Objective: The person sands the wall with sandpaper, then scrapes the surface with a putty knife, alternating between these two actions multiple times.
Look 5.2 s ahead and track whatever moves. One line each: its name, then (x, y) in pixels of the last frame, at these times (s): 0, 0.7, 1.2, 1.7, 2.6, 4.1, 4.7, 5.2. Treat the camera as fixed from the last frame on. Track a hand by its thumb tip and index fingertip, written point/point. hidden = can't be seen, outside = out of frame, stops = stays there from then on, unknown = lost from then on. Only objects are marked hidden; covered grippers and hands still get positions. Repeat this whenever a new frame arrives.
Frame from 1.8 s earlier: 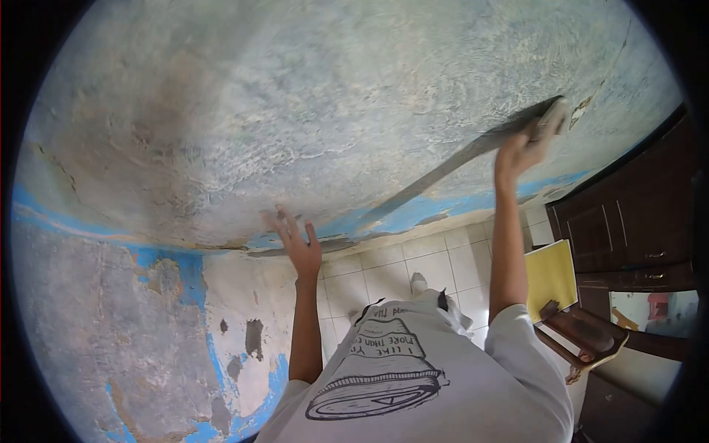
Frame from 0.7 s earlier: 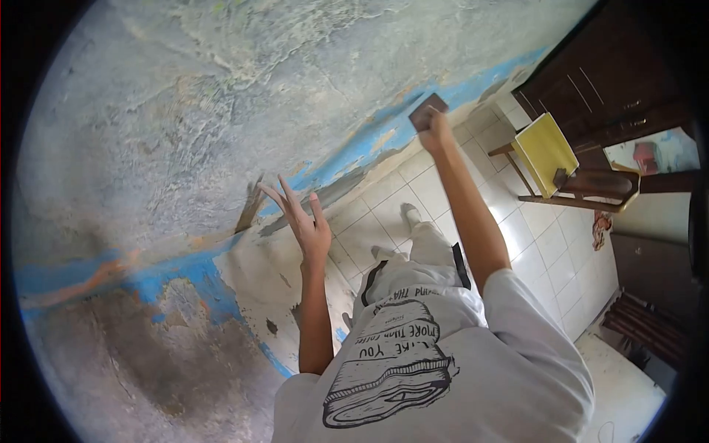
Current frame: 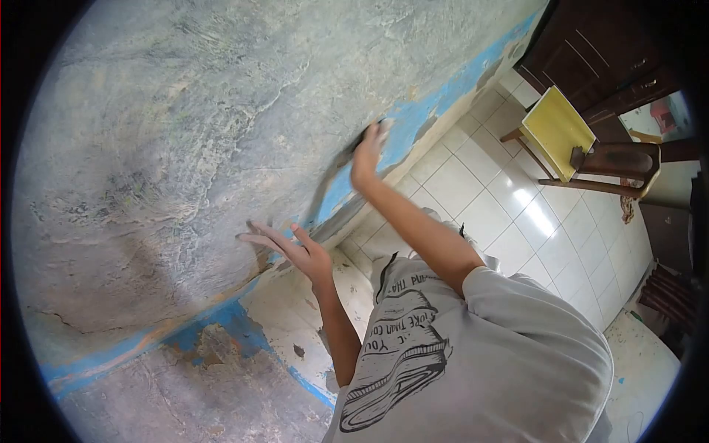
folded brown sandpaper: (370, 135) (372, 134) (391, 121) (381, 132) (363, 137) (365, 130) (382, 129) (375, 120)
left hand: (291, 225)/(251, 222) (297, 203)/(253, 200) (302, 198)/(258, 199) (303, 197)/(262, 196) (315, 198)/(275, 196) (325, 185)/(280, 193) (323, 191)/(279, 194) (329, 193)/(283, 193)
right hand: (371, 129)/(379, 125) (382, 125)/(390, 122) (398, 112)/(404, 111) (385, 122)/(392, 119) (379, 123)/(385, 121) (378, 117)/(379, 118) (393, 114)/(392, 116) (388, 110)/(394, 111)

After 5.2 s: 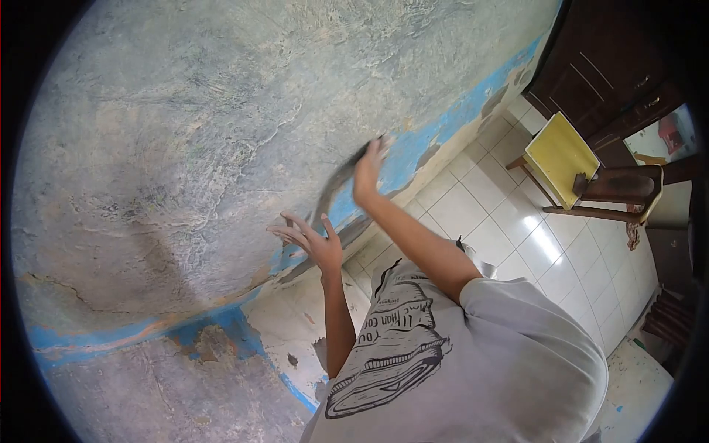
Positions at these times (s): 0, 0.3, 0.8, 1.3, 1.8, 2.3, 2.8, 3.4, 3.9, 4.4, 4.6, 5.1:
folded brown sandpaper: (370, 150) (360, 162) (376, 146) (388, 150) (359, 171) (370, 156) (395, 154) (411, 202) (441, 254) (473, 260) (470, 218) (471, 162)
left hand: (323, 215)/(283, 212) (326, 215)/(287, 211) (327, 216)/(288, 212) (320, 219)/(287, 212) (323, 212)/(284, 209) (326, 208)/(287, 206) (325, 219)/(295, 209) (395, 233)/(399, 227) (433, 264)/(433, 245) (465, 263)/(464, 254) (463, 219)/(459, 211) (462, 161)/(456, 162)
right hand: (381, 141)/(389, 141) (372, 148)/(378, 146) (382, 138)/(391, 135) (387, 144)/(392, 147) (372, 158)/(375, 157) (380, 150)/(379, 150) (394, 147)/(398, 145) (425, 188)/(411, 186) (456, 255)/(454, 261) (486, 263)/(485, 264) (514, 220)/(507, 212) (550, 141)/(542, 137)

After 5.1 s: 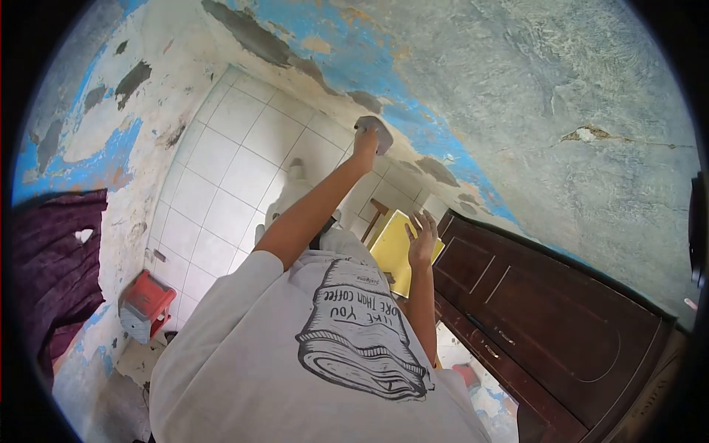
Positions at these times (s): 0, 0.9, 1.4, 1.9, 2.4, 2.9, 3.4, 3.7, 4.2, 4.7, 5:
folded brown sandpaper: (374, 134) (421, 81) (391, 83) (417, 147) (465, 141) (460, 141) (457, 143) (462, 142) (467, 152) (464, 146) (465, 152)
left hand: (374, 121)/(370, 120) (411, 73)/(417, 73) (401, 78)/(407, 76) (409, 135)/(403, 133) (418, 72)/(406, 74) (421, 61)/(406, 64) (414, 60)/(399, 63) (423, 66)/(406, 64) (423, 62)/(406, 68) (447, 76)/(426, 83) (453, 83)/(429, 86)
right hand: (424, 217)/(424, 210) (450, 152)/(449, 149) (444, 160)/(439, 156) (427, 148)/(422, 143) (456, 132)/(468, 142) (455, 133)/(465, 143) (452, 142)/(467, 154) (457, 138)/(469, 148) (457, 145)/(468, 149) (459, 142)/(470, 153) (462, 146)/(470, 156)

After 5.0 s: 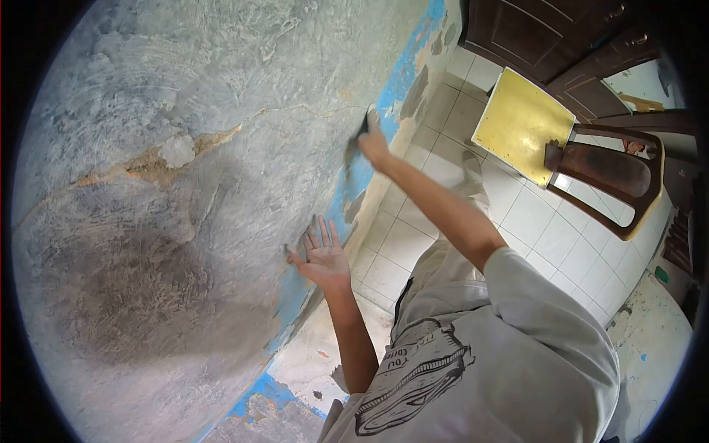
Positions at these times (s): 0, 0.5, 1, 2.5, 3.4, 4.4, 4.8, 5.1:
folded brown sandpaper: (368, 125) (370, 105) (392, 86) (403, 51) (416, 34) (378, 77) (386, 82) (375, 94)
left hand: (288, 246)/(306, 229) (293, 242)/(309, 219) (308, 207)/(322, 201) (318, 135)/(335, 133) (324, 126)/(338, 132) (323, 172)/(327, 181) (317, 172)/(324, 180) (311, 176)/(320, 181)
right hand: (362, 138)/(372, 110) (372, 117)/(379, 86) (384, 97)/(392, 78) (398, 63)/(399, 49) (409, 46)/(412, 32) (380, 86)/(382, 67) (383, 90)/(389, 70) (380, 101)/(383, 75)

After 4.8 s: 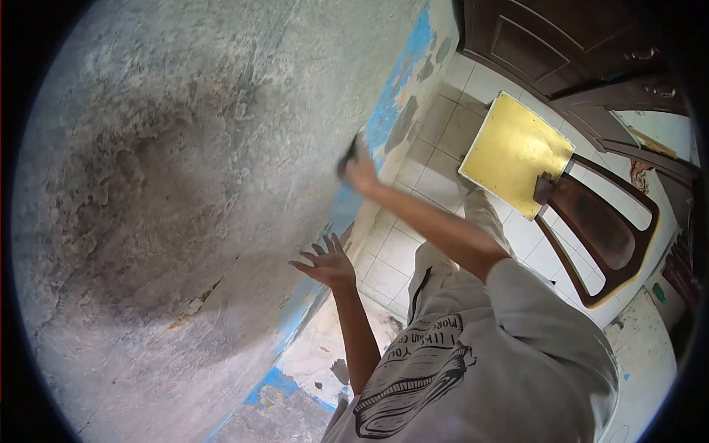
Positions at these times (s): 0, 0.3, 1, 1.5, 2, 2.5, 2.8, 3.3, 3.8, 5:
folded brown sandpaper: (354, 153) (344, 167) (338, 174) (371, 128) (362, 122) (373, 102) (365, 110) (390, 82) (371, 122) (399, 325)
left hand: (291, 263)/(304, 249) (287, 267)/(300, 252) (292, 260)/(296, 254) (297, 256)/(298, 251) (298, 244)/(304, 240) (295, 232)/(326, 214) (295, 233)/(327, 214) (294, 236)/(320, 222) (293, 251)/(314, 233) (379, 333)/(381, 322)
right hand: (350, 165)/(359, 135) (348, 176)/(353, 143) (343, 175)/(352, 146) (357, 139)/(362, 116) (360, 131)/(371, 102) (370, 120)/(380, 85) (368, 118)/(380, 82) (379, 106)/(390, 72) (362, 150)/(372, 115) (421, 324)/(409, 308)

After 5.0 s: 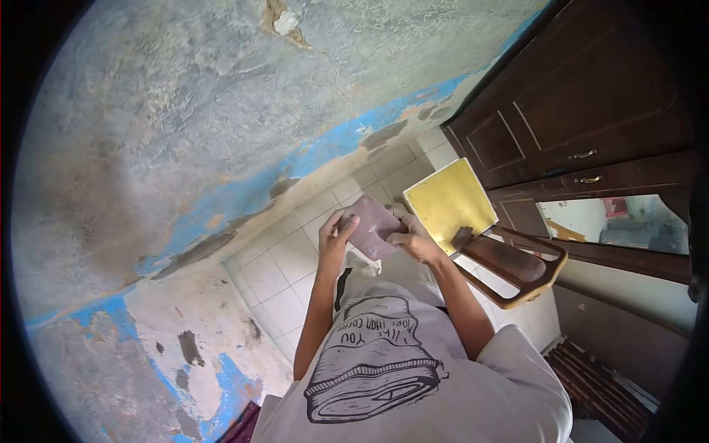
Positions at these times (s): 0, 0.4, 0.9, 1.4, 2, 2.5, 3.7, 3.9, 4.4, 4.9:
folded brown sandpaper: (371, 227) (390, 207) (426, 154) (379, 111) (376, 112) (364, 112) (360, 115) (382, 113) (373, 105) (373, 107)
left hand: (358, 217)/(359, 213) (375, 200)/(373, 199) (384, 154)/(372, 153) (329, 129)/(321, 137) (314, 125)/(306, 137) (317, 121)/(307, 136) (303, 126)/(301, 141) (301, 129)/(298, 141) (306, 132)/(300, 142) (291, 136)/(288, 147)
right hand: (389, 238)/(380, 220) (394, 209)/(397, 191) (425, 152)/(420, 148) (375, 115)/(381, 105) (369, 116)/(373, 105) (364, 115)/(365, 110) (361, 119)/(370, 108) (373, 118)/(382, 109) (371, 112)/(383, 101) (372, 108)/(378, 103)

